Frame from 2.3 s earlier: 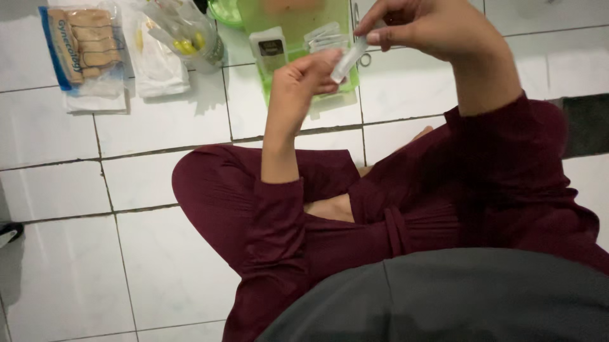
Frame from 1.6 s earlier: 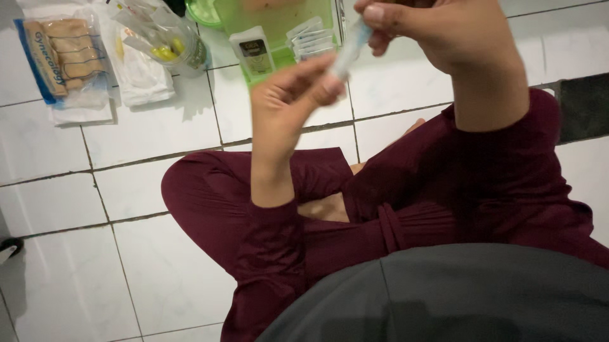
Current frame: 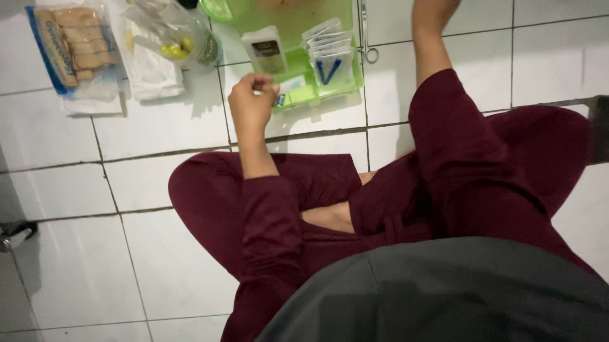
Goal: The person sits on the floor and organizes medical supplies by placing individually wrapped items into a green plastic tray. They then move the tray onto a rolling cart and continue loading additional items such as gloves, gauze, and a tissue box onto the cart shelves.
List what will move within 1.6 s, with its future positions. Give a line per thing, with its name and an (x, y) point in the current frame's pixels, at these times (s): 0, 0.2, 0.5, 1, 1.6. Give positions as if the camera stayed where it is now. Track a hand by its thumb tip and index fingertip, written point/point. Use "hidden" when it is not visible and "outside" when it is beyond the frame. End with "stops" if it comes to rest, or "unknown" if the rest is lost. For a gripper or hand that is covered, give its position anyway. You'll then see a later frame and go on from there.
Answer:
wrapped needle with blue hub: (289, 85) (289, 54) (302, 51) (308, 40) (318, 48)
left hand: (273, 87)/(267, 80) (274, 64)/(266, 56) (282, 54)/(275, 44) (279, 69)/(285, 47) (276, 81)/(285, 56)

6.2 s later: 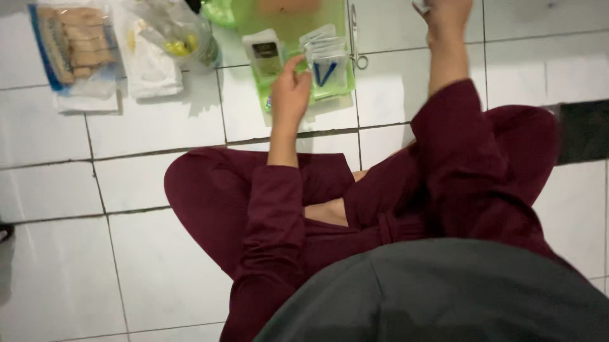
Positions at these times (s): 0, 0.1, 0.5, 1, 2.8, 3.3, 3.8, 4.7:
wrapped needle with blue hub: hidden hidden hidden hidden (304, 89) (304, 89) (304, 89) (314, 54)
bunch of wrapped needles: (422, 6) (400, 12) (299, 43) (280, 43) (228, 60) (248, 60) (250, 57) (291, 58)
left hand: (310, 71)/(304, 56) (325, 58)/(319, 42) (305, 42)/(306, 20) (294, 45)/(299, 24) (249, 49)/(250, 56) (261, 52)/(264, 56) (265, 52)/(267, 57) (306, 54)/(304, 52)

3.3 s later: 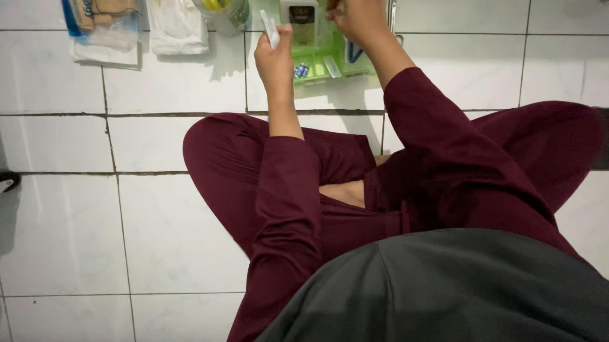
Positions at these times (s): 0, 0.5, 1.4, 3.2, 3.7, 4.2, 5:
wrapped needle with blue hub: (331, 66) (331, 66) (346, 29) hidden hidden hidden hidden
bunch of wrapped needles: (271, 30) (274, 28) (316, 33) (265, 35) (270, 35) (314, 49) (314, 29)
left hand: (287, 23)/(288, 28) (290, 24)/(291, 30) (333, 30)/(331, 28) (276, 20)/(286, 22) (281, 21)/(290, 21) (313, 25)/(329, 35) (315, 17)/(325, 7)

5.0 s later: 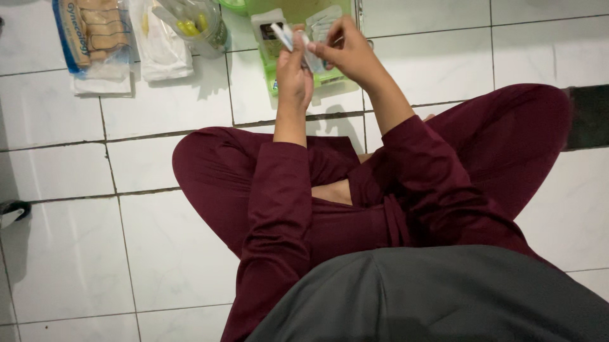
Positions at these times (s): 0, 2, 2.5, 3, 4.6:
bunch of wrapped needles: (295, 45) (268, 54) (268, 56) (277, 36) (300, 34)
left hand: (295, 33)/(304, 23) (260, 42)/(271, 27) (261, 42)/(269, 26) (281, 31)/(278, 16) (312, 42)/(312, 39)

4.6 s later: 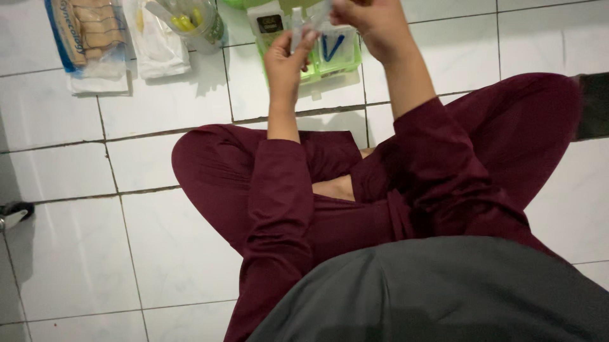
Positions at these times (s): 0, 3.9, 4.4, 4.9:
left hand: (310, 34)/(310, 32) (300, 57)/(299, 41) (303, 67)/(297, 47) (302, 66)/(295, 48)

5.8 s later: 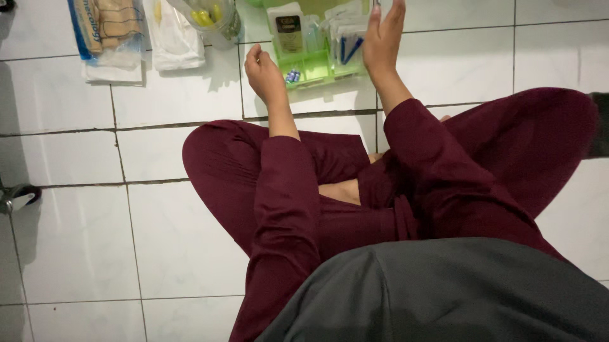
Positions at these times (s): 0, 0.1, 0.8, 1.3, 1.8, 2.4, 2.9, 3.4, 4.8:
green plastic tray: (317, 36) (317, 36) (318, 35) (320, 34) outside outside outside outside hidden
bunch of wrapped needles: (313, 33) (313, 33) (313, 33) (313, 33) outside outside hidden hidden outside
left hand: (261, 41)/(255, 31) (265, 39)/(258, 28) (277, 57)/(268, 33) (285, 60)/(271, 34) (273, 7)/outside outside outside unknown
right hand: outside outside (372, 18)/(372, 13) (365, 47)/(364, 8) (382, 7)/outside outside outside outside outside

